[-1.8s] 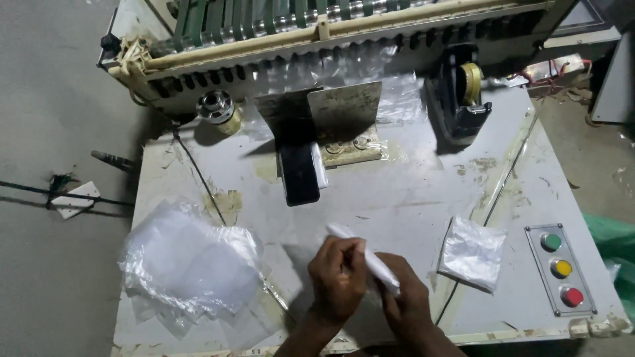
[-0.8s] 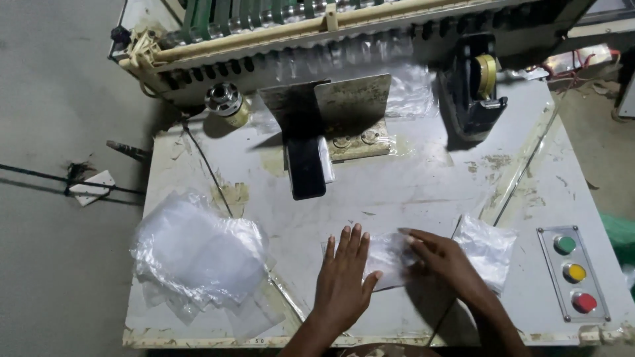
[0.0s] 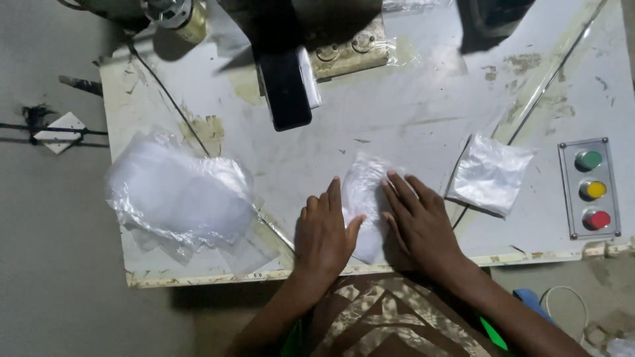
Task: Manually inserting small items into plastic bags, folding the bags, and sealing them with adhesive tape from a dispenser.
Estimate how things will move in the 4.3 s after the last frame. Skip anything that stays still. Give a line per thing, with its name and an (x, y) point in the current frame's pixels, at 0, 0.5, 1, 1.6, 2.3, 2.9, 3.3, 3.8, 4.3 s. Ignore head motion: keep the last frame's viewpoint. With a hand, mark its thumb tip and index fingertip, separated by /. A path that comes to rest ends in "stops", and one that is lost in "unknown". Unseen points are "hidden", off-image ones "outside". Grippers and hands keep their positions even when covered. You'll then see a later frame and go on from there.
folded bundle of plastic bags: (369, 206) (371, 246) (373, 254) (370, 259) (367, 182) (378, 169) (401, 164) (511, 171) outside
folded white plastic packet: (490, 175) (490, 175) (490, 175) (490, 175) (490, 175) (490, 175) (490, 175) (495, 185) outside
left hand: (363, 215)/(339, 179) (363, 232)/(363, 227) (363, 230)/(362, 224) (357, 231)/(356, 232) (345, 216)/(373, 191) (363, 202)/(385, 186) (403, 194)/(424, 183) (502, 171)/(498, 125) (439, 189)/(446, 161)
right hand: (382, 212)/(382, 178) (384, 234)/(369, 231) (383, 236)/(369, 229) (377, 226)/(366, 234) outside (503, 40)/(502, 56) (423, 198)/(429, 195) (500, 185)/(566, 160) outside

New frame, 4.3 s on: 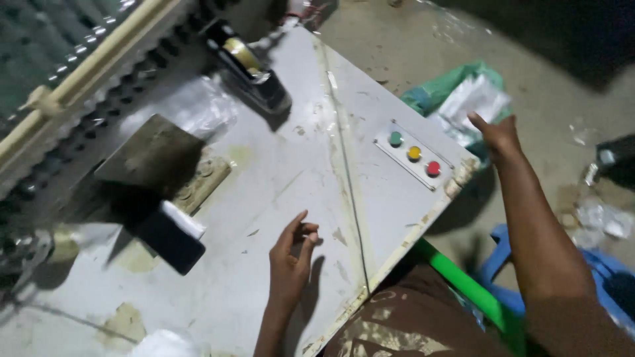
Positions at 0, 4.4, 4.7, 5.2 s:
stack of clear plastic bags: hidden (181, 125) (181, 125) (214, 91)
left hand: (313, 237)/(306, 213) (247, 328)/(220, 317) (261, 317)/(230, 301) (255, 315)/(238, 294)

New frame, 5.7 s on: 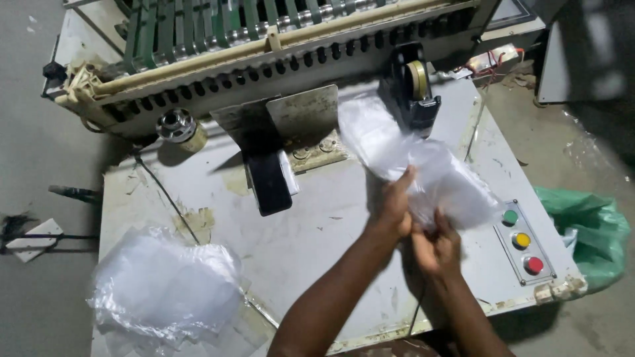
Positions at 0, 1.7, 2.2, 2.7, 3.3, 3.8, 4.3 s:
bundle of clear plastic bags: (451, 188) (341, 299) (358, 320) (374, 340) (386, 263) (367, 257) (356, 257)
stack of clear plastic bags: (375, 134) (399, 209) stops
single clear plastic bag: hidden hidden hidden hidden hidden (178, 293) (212, 282)
left hand: (413, 163)/(415, 166) (319, 273)/(319, 272) (322, 275)/(314, 262) outside (342, 289)/(309, 248) (209, 278)/(202, 269) (230, 284)/(237, 287)
right hand: (449, 206)/(441, 199) (335, 280)/(331, 267) unknown

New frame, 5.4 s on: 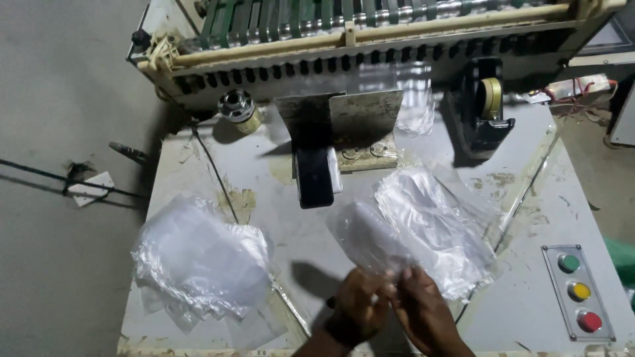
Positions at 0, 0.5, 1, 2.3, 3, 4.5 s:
bundle of clear plastic bags: (375, 243) (369, 279) (361, 293) (389, 329) (385, 262) (414, 280)
single clear plastic bag: (365, 236) (369, 279) (361, 293) (389, 329) (385, 262) (414, 280)
left hand: (386, 291)/(387, 287) (371, 286)/(358, 249) (361, 289)/(353, 253) (376, 303)/(379, 290) (377, 286)/(391, 267) (405, 230)/(385, 221)
right hand: (406, 272)/(392, 258) (392, 261)/(380, 258) (357, 306)/(355, 262) (397, 312)/(384, 302) (496, 103)/(514, 127) (434, 228)/(449, 221)

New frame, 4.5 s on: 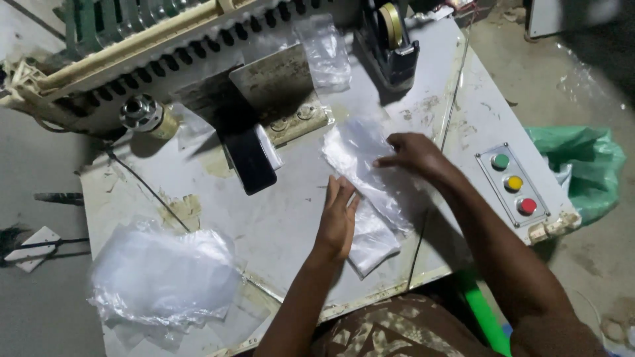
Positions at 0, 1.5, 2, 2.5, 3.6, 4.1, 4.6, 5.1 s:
stack of clear plastic bags: (372, 169) (359, 314) (328, 251) (355, 223) (334, 215) (319, 228) (350, 230) (340, 231)
single clear plastic bag: hidden hidden hidden (176, 289) (269, 202) (318, 228) (350, 230) (339, 231)
left hand: (344, 181)/(329, 178) (364, 336)/(347, 292) (306, 250)/(305, 230) (191, 284)/(182, 287) (302, 243)/(301, 229) (398, 286)/(400, 247) (351, 239)/(330, 206) (334, 238)/(315, 208)
right hand: (376, 169)/(390, 157) (372, 288)/(356, 301) (350, 258)/(349, 254) (367, 237)/(352, 215) (354, 219)/(328, 209) (364, 238)/(355, 226) (376, 178)/(367, 164) (319, 87)/(316, 73)

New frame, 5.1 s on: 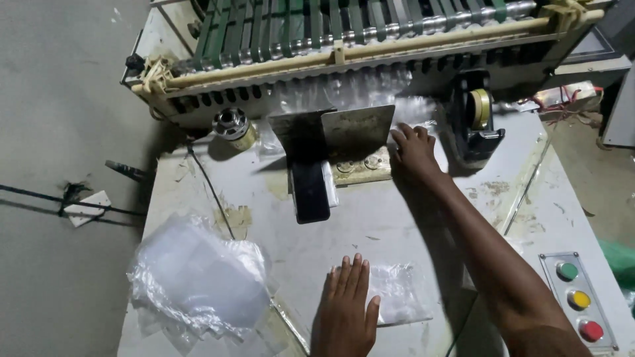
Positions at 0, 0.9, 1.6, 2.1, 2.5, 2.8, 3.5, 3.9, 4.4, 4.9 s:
bundle of clear plastic bags: (494, 262) (494, 262) (494, 262) (494, 262) (494, 262) (494, 262) (494, 262) (494, 262) (494, 262) (490, 276)
stack of clear plastic bags: (387, 294) (367, 296) (368, 295) (388, 298) (392, 341) (397, 349) (392, 273) (407, 271) (473, 302) (507, 267)
single clear plastic bag: (494, 262) (494, 262) (494, 262) (494, 262) (494, 262) (494, 262) (494, 262) (494, 262) (494, 262) (490, 276)
single clear plastic bag: (387, 294) (367, 296) (368, 295) (388, 298) (392, 341) (397, 349) (392, 273) (407, 271) (473, 302) (507, 267)
left hand: (378, 298)/(366, 261) (328, 173)/(294, 178) (383, 302)/(380, 264) (384, 301)/(353, 263) (383, 328)/(382, 319) (389, 330)/(388, 305) (372, 302)/(397, 280) (400, 293)/(411, 277) (444, 314)/(472, 299) (498, 267)/(482, 244)
right hand: (390, 145)/(391, 133) (393, 291)/(382, 271) (373, 317)/(376, 273) (398, 308)/(395, 276) (395, 329)/(385, 322) (396, 321)/(384, 311) (487, 112)/(495, 132) (485, 164)/(480, 172) (466, 313)/(479, 304) (492, 278)/(509, 260)

